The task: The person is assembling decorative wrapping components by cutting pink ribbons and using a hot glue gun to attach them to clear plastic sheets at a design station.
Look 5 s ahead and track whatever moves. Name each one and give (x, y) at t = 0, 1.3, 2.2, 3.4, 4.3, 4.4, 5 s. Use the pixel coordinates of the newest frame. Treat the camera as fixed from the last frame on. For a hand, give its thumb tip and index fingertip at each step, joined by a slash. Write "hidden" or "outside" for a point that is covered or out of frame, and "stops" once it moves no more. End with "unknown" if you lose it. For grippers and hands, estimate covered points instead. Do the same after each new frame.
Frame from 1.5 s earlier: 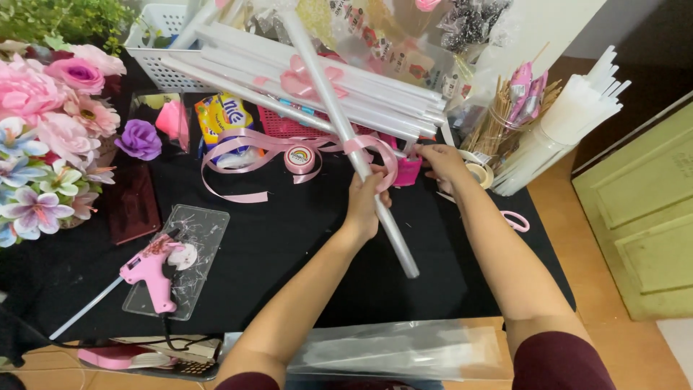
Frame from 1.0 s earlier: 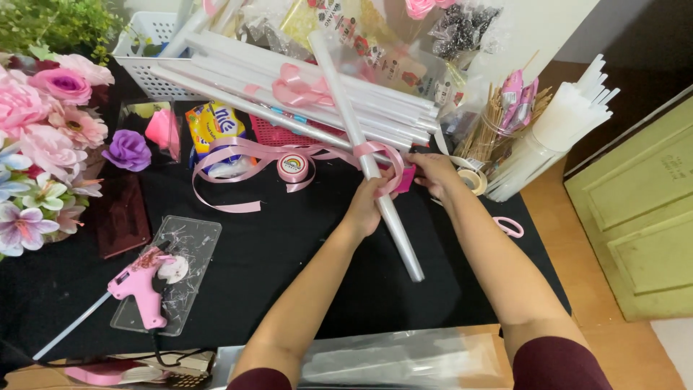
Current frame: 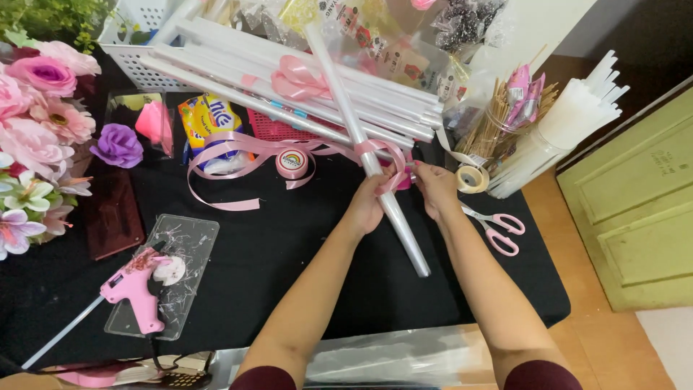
clear plastic roll with pink ribbon loop: (365, 149) (213, 197) (229, 215) (233, 229) (327, 210) (341, 186) (298, 62)
left hand: (391, 174)/(386, 173) (277, 186)/(283, 190) (261, 203)/(265, 204) (306, 238)/(311, 241) (304, 233)/(301, 206) (310, 233)/(298, 203) (290, 238)/(294, 234)
right hand: (411, 166)/(411, 169) (378, 271)/(387, 237) (403, 263)/(355, 261) (363, 291)/(356, 270) (474, 252)/(473, 239) (485, 236)/(485, 222) (433, 91)/(436, 81)

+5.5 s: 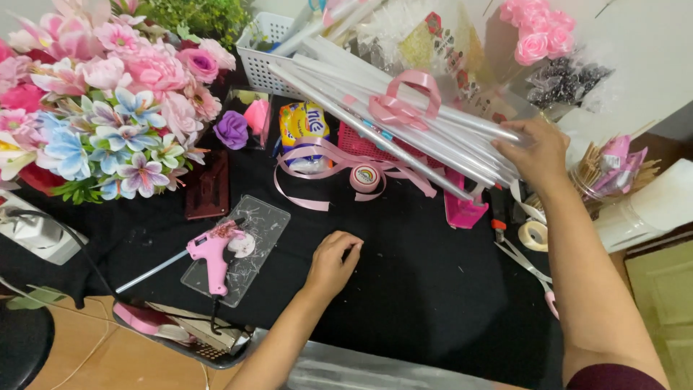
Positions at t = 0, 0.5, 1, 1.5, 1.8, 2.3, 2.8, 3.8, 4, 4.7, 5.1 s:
clear plastic roll with pink ribbon loop: (405, 91) (408, 103) (418, 79) (411, 91) stops
clear plastic sheet: (363, 370) (363, 370) (363, 370) (363, 370) (363, 370) (363, 370) (363, 370) outside outside outside (443, 381)
left hand: (357, 246)/(361, 246) (357, 247)/(362, 246) (357, 249)/(361, 248) (358, 250)/(362, 250) (358, 249)/(362, 249) (358, 250)/(362, 250) (359, 249)/(363, 248) (327, 287)/(324, 296) (339, 325)/(329, 335) outside (389, 353)/(392, 347)
right hand: (494, 142)/(502, 128) (487, 156)/(490, 143) (507, 127)/(507, 115) (562, 146)/(584, 140) (539, 148)/(539, 146) (462, 177)/(468, 142) (464, 191)/(484, 146) outside outside outside (506, 387)/(501, 378)

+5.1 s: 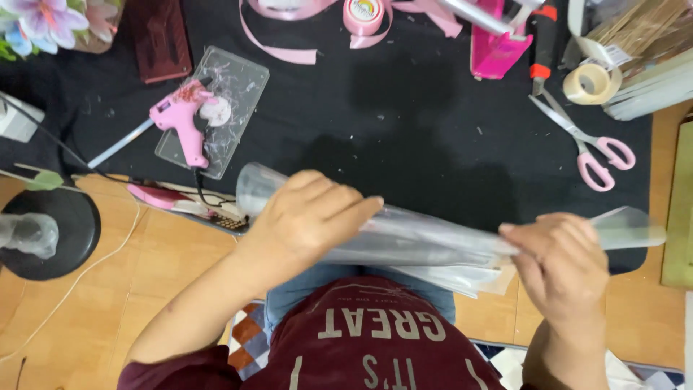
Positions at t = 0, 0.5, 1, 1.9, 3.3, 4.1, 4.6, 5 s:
clear plastic sheet: (428, 233) (436, 161) (416, 164) (420, 158) (432, 120) (417, 184) (413, 166) (412, 169)
left hand: (372, 208)/(375, 202) (372, 116)/(390, 100) (378, 203)/(379, 170) (381, 128)/(364, 131) (381, 222)/(387, 188) (363, 299)/(369, 252) (387, 281)/(387, 268) (389, 238)/(395, 207)
right hand: (510, 241)/(507, 233) (494, 130)/(495, 113) (473, 150)/(472, 137) (422, 234)/(422, 199) (511, 38)/(502, 46) (560, 76)/(517, 81) (437, 218)/(443, 180) (443, 207)/(440, 189)

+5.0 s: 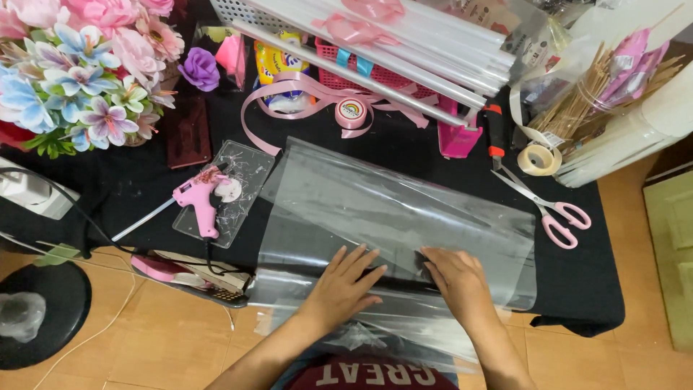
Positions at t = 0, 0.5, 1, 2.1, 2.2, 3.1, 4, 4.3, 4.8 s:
clear plastic sheet: (395, 233) (384, 235) (383, 228) (401, 206) (400, 203) (396, 219) (393, 209) stops
left hand: (381, 299)/(384, 268) (369, 300)/(375, 269) (374, 289)/(374, 285) (378, 246)/(373, 211) (374, 242)/(365, 202) (377, 226)/(361, 194) (334, 188)/(338, 190) (337, 183)/(335, 188) (371, 186)/(372, 192)
right hand: (427, 267)/(423, 251) (413, 290)/(411, 265) (457, 243)/(450, 234) (418, 241)/(420, 209) (415, 249)/(420, 216) (381, 225)/(381, 199) (482, 210)/(503, 192) (482, 210)/(503, 191) (476, 207)/(496, 180)

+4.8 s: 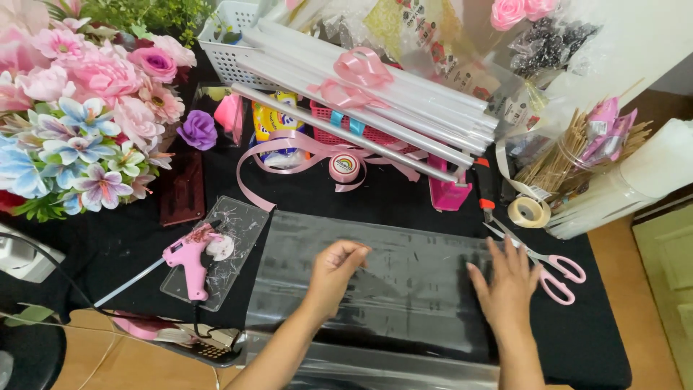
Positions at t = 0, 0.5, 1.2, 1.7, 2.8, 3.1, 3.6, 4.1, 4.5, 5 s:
left hand: (364, 250)/(366, 255) (393, 268)/(396, 269) (389, 262)/(399, 265) (391, 263)/(397, 269) (391, 264)/(397, 272) (393, 262)/(401, 266) (387, 255)/(400, 262) (377, 254)/(391, 261) (382, 259)/(381, 265) (384, 258)/(394, 262)
right hand: (471, 267)/(489, 240) (393, 273)/(390, 266) (391, 272)/(384, 263) (393, 271)/(387, 267) (395, 269)/(390, 270) (393, 265)/(393, 267) (391, 258)/(392, 259) (447, 251)/(444, 238) (565, 272)/(564, 280) (480, 268)/(488, 259)

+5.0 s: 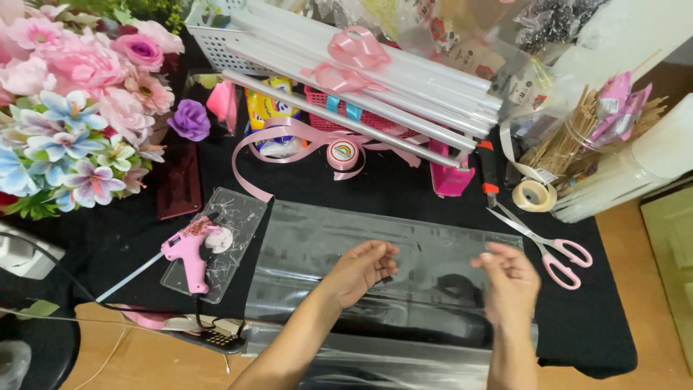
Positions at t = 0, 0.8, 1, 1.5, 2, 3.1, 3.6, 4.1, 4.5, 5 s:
left hand: (384, 246)/(394, 251) (386, 252)/(385, 259) (386, 251)/(384, 260) (387, 255)/(385, 263) (393, 259)/(388, 266) (392, 257)/(393, 264) (389, 254)/(386, 263) (388, 252)/(388, 263) (388, 252)/(388, 262) (396, 252)/(394, 262)
right hand: (483, 254)/(491, 245) (384, 266)/(386, 257) (384, 265)/(387, 261) (392, 264)/(388, 259) (396, 264)/(391, 264) (405, 262)/(403, 262) (389, 267)/(389, 261) (389, 268)/(390, 258) (390, 266)/(392, 257) (403, 263)/(405, 254)

